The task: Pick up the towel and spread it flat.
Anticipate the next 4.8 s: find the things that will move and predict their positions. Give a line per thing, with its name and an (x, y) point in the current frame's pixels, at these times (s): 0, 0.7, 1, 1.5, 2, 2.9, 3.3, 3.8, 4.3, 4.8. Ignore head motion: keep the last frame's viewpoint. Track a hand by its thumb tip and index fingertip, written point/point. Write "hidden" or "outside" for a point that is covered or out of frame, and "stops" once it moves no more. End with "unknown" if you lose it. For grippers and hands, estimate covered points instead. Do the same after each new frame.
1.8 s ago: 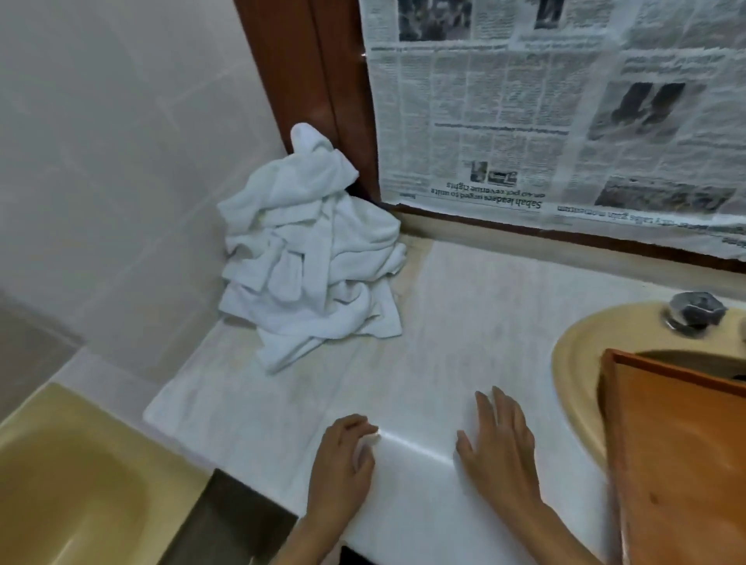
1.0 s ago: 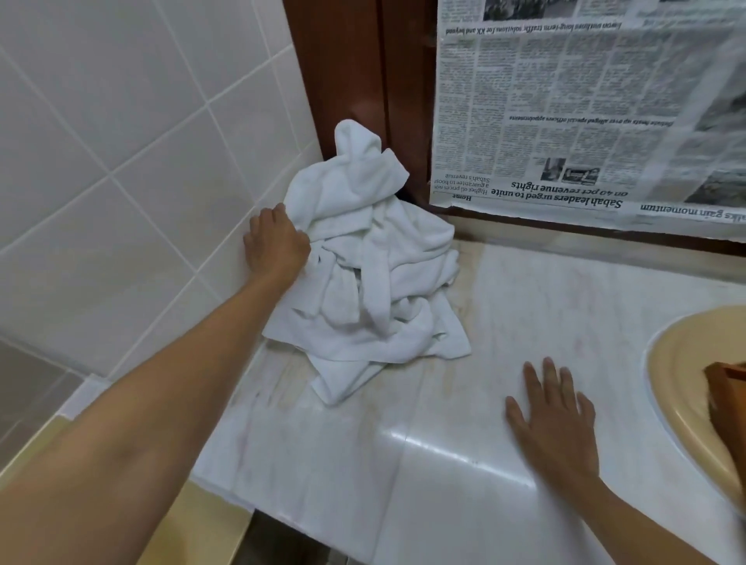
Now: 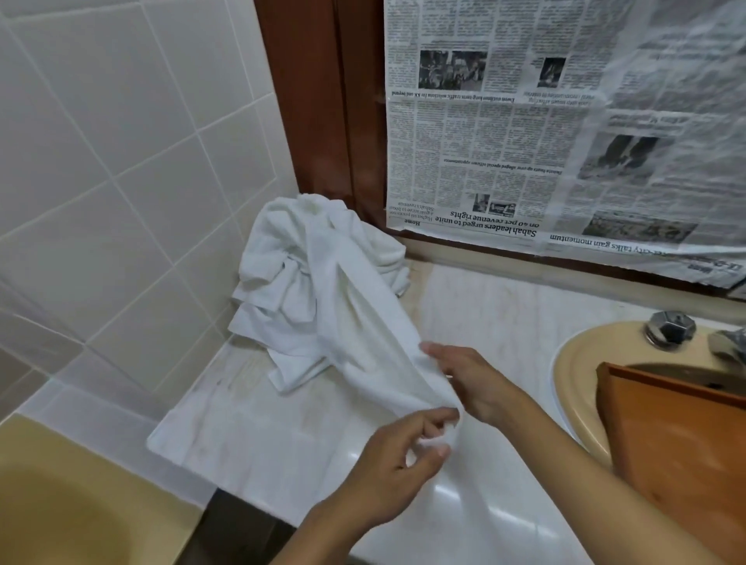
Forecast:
white hand towel: (367, 326) (420, 479) (417, 478) (409, 485) (461, 454) (464, 414) (462, 447) (445, 473) (450, 485) (441, 474)
left hand: (452, 443)/(450, 453) (385, 451)/(338, 430) (375, 466)/(349, 443) (357, 499)/(355, 492) (338, 382)/(355, 381) (385, 409)/(373, 413) (358, 399)/(361, 397) (388, 397)/(377, 404) (364, 461)/(360, 472) (398, 368)/(375, 375)
right hand: (416, 353)/(416, 366) (543, 549)/(558, 550) (489, 521)/(504, 494) (492, 472)/(491, 479) (583, 400)/(567, 399) (537, 466)/(550, 479) (577, 499)/(574, 490) (536, 452)/(550, 467) (561, 525)/(574, 533) (533, 416)/(557, 431)

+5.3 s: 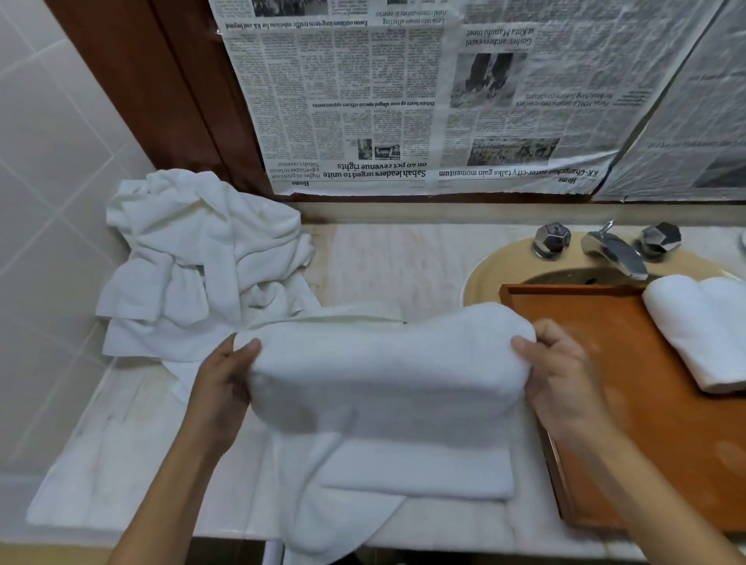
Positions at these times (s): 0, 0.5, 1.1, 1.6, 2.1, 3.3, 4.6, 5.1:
white hand towel: (385, 396) (392, 439) (401, 421) (396, 462) (392, 448) (390, 381) (385, 402) (385, 397)
left hand: (260, 343)/(273, 330) (313, 415)/(285, 412) (276, 336)/(292, 354) (317, 416)/(291, 409) (317, 377)/(310, 377) (290, 450)/(278, 456) (281, 465)/(278, 475) (289, 420)/(281, 425)
right hand: (509, 345)/(531, 354) (469, 423)/(499, 422) (501, 369)/(508, 373) (461, 424)/(483, 405) (464, 382)/(480, 396) (472, 446)/(506, 423) (485, 460)/(478, 473) (482, 424)/(482, 430)

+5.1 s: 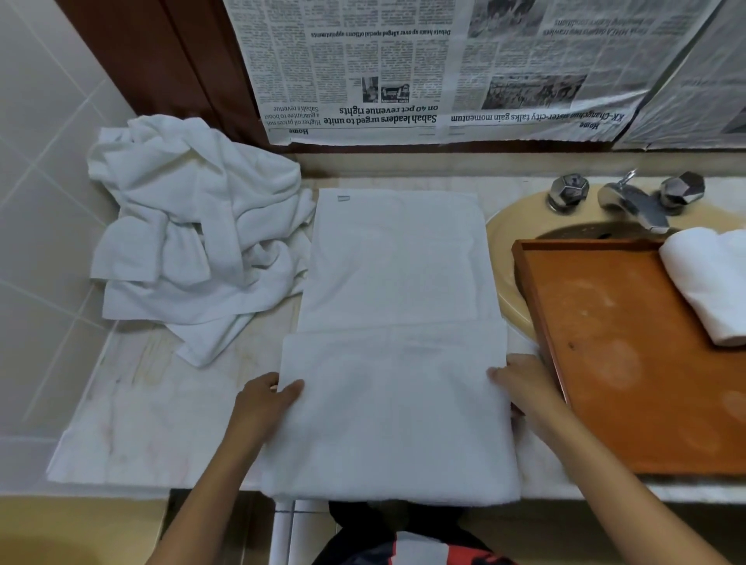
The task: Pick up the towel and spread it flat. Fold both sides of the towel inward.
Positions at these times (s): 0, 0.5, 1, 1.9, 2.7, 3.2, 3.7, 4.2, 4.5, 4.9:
white hand towel: (396, 355) (398, 343) (400, 340) (412, 309) (400, 328) (413, 321) (406, 331) (389, 336) (391, 321) (392, 299)
left hand: (302, 379)/(293, 384) (311, 373)/(307, 388) (371, 345)/(358, 314) (375, 291)/(355, 266) (528, 343)/(503, 329) (496, 300)/(501, 301) (389, 298)/(395, 304) (340, 343)/(343, 346) (352, 297)/(348, 297) (361, 255)/(356, 264)
right hand: (494, 379)/(495, 385) (491, 370)/(495, 378) (416, 344)/(427, 310) (439, 217)/(448, 203) (477, 214)/(475, 214) (486, 197)/(485, 190) (411, 176)/(413, 176) (364, 277)/(371, 255) (374, 236)/(380, 220) (373, 210)/(376, 196)

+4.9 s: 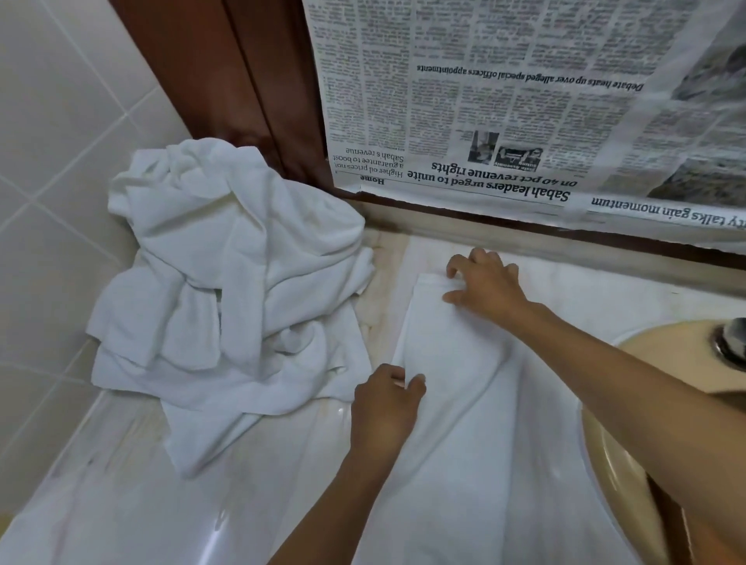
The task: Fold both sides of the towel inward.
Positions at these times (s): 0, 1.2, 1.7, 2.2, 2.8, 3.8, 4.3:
white hand towel: (449, 437) (451, 431) (451, 435) (446, 432) (435, 455) (420, 536) (420, 520)
left hand: (419, 371)/(410, 376) (400, 356)/(387, 360) (401, 355)/(385, 359) (394, 355)/(384, 359) (399, 399)/(388, 392) outside (364, 551)/(345, 552)
right hand: (445, 292)/(453, 273) (465, 292)/(460, 268) (417, 339)/(418, 299) (458, 347)/(448, 308) (428, 407)/(441, 360) (429, 415)/(444, 368) (428, 415)/(445, 368)

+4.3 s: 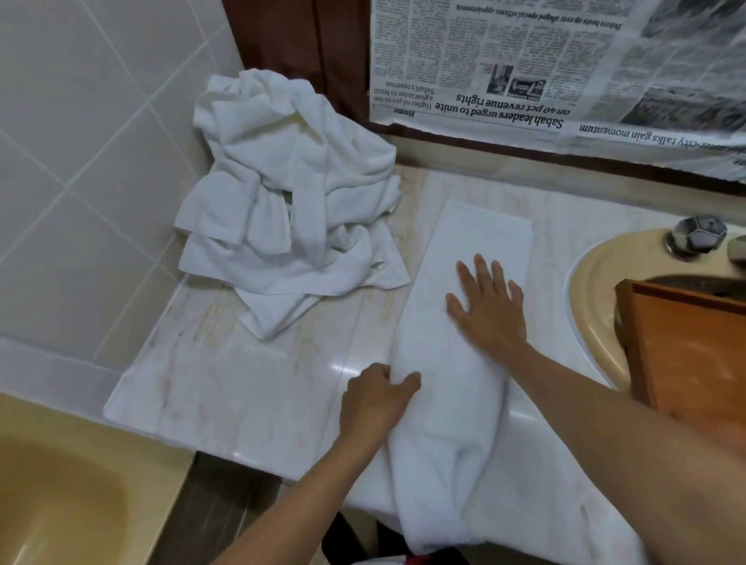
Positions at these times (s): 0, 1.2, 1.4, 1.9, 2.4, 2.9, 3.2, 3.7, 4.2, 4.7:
white hand towel: (452, 361) (453, 356) (451, 359) (455, 352) (459, 338) (456, 345) (455, 345) (456, 342) (463, 335) (455, 333)
left hand: (416, 371)/(399, 379) (406, 366)/(396, 391) (405, 365)/(403, 392) (412, 335)/(409, 360) (457, 382)/(454, 381) (400, 483)/(431, 460) (362, 497)/(384, 472) (401, 332)/(390, 358) (450, 351)/(450, 322) (420, 378)/(412, 335)
right hand: (453, 296)/(464, 264) (435, 261)/(450, 234) (444, 265)/(465, 242) (446, 318)/(461, 282) (453, 288)/(469, 255) (454, 288)/(470, 257) (455, 289)/(469, 258) (456, 288)/(470, 258) (461, 285)/(470, 257) (454, 282)/(469, 252)

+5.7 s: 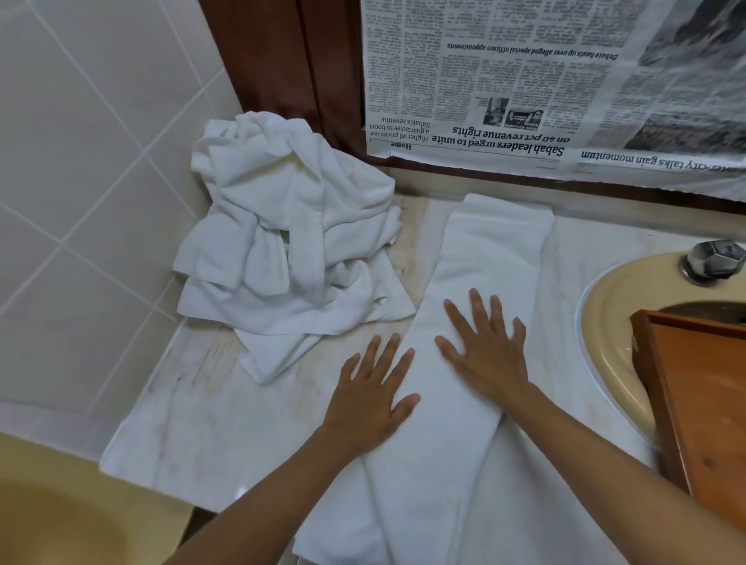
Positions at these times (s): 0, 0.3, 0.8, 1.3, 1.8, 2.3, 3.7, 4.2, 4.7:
white hand towel: (452, 367) (443, 372) (445, 375) (445, 359) (440, 374) (448, 379) (451, 388) (451, 366) (467, 354)
left hand: (413, 393)/(406, 352) (366, 425)/(365, 376) (391, 448)/(377, 414) (430, 515)/(418, 433) (340, 464)/(342, 487) (359, 434)/(338, 410) (393, 451)/(385, 403) (412, 441)/(392, 384) (444, 406)/(418, 357)
right hand: (443, 337)/(453, 300) (417, 379)/(433, 336) (413, 387)/(427, 339) (422, 351)/(442, 312) (420, 364)/(442, 325) (414, 379)/(439, 339) (414, 394)/(429, 342) (464, 346)/(470, 334) (479, 438)/(475, 438)

